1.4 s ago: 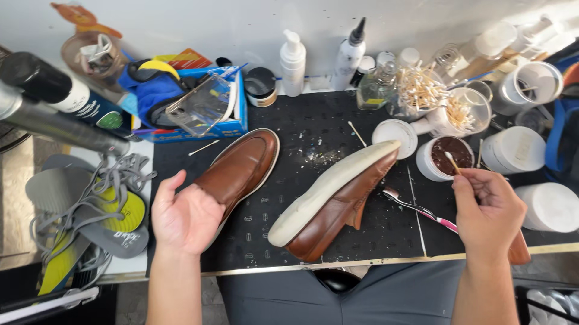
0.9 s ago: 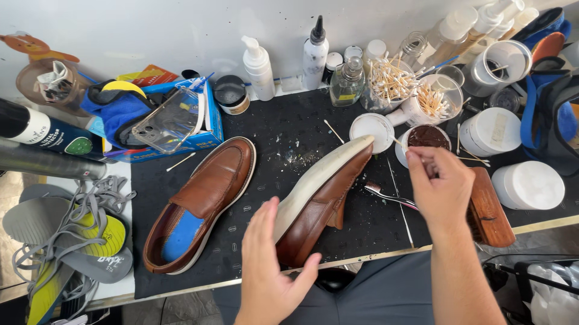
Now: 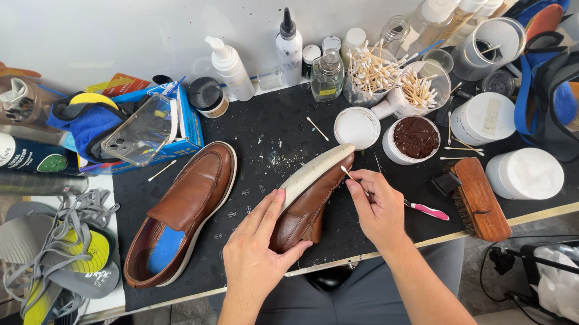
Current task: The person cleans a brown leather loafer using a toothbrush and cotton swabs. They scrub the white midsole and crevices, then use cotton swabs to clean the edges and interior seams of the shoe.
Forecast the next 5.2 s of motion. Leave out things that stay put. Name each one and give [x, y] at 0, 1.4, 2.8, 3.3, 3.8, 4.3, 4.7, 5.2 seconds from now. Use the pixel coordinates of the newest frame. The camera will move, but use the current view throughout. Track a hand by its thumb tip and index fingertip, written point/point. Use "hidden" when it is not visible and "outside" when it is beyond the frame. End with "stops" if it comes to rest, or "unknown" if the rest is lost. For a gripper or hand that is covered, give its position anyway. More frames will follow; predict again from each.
wooden cotton swab: [353, 179] [338, 189] [322, 200] [339, 186] [322, 197] [322, 196] [310, 210] [317, 201]
right hand: [351, 183]/[352, 174] [342, 189]/[343, 184] [330, 203]/[326, 196] [343, 195]/[342, 188] [329, 205]/[325, 195] [327, 205]/[322, 195] [325, 208]/[314, 200] [329, 203]/[319, 198]

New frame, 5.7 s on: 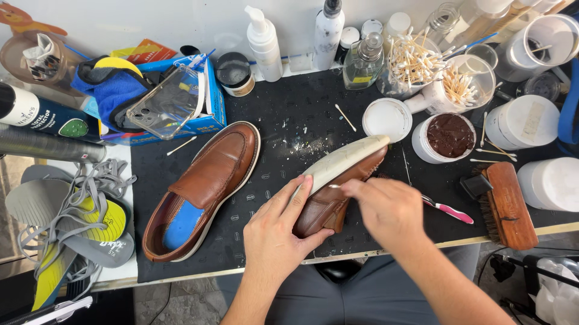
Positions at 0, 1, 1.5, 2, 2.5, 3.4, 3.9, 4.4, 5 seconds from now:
brown leather loafer with white sole: [332, 188] [332, 187] [334, 185] [333, 187] [333, 185] [335, 187] [333, 186] [318, 187] [316, 187]
wooden cotton swab: [344, 188] [361, 183] [351, 192] [399, 163] [393, 128] [393, 128] [393, 128] [393, 128] [385, 148]
pink and white toothbrush: [428, 200] [428, 200] [428, 200] [428, 200] [428, 200] [364, 211] [399, 183] [419, 193] [426, 218]
left hand: [331, 237]/[311, 176] [330, 235]/[310, 175] [331, 233]/[312, 173] [333, 233]/[311, 172] [334, 232]/[312, 170] [336, 231]/[314, 171] [332, 230]/[313, 172] [322, 230]/[297, 174] [335, 221]/[318, 149]
right hand: [356, 193]/[346, 189] [370, 190]/[359, 182] [362, 194]/[356, 190] [415, 166]/[409, 163] [414, 146]/[420, 131] [371, 206]/[372, 205] [384, 193]/[384, 186] [405, 197]/[407, 190] [398, 128]/[395, 122]

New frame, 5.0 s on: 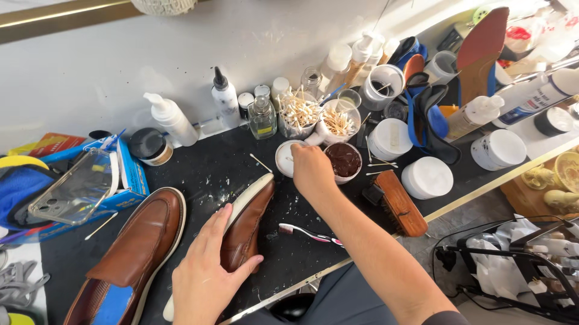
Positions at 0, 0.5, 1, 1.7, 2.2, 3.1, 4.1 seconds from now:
wooden cotton swab: [289, 183] [285, 201] [275, 198] [261, 212] stops
right hand: [302, 163]/[298, 158] [291, 201]/[296, 197] [277, 204]/[276, 196] [265, 212]/[265, 206] [268, 213]/[267, 208] [270, 218]/[265, 203] [266, 216]/[266, 214]

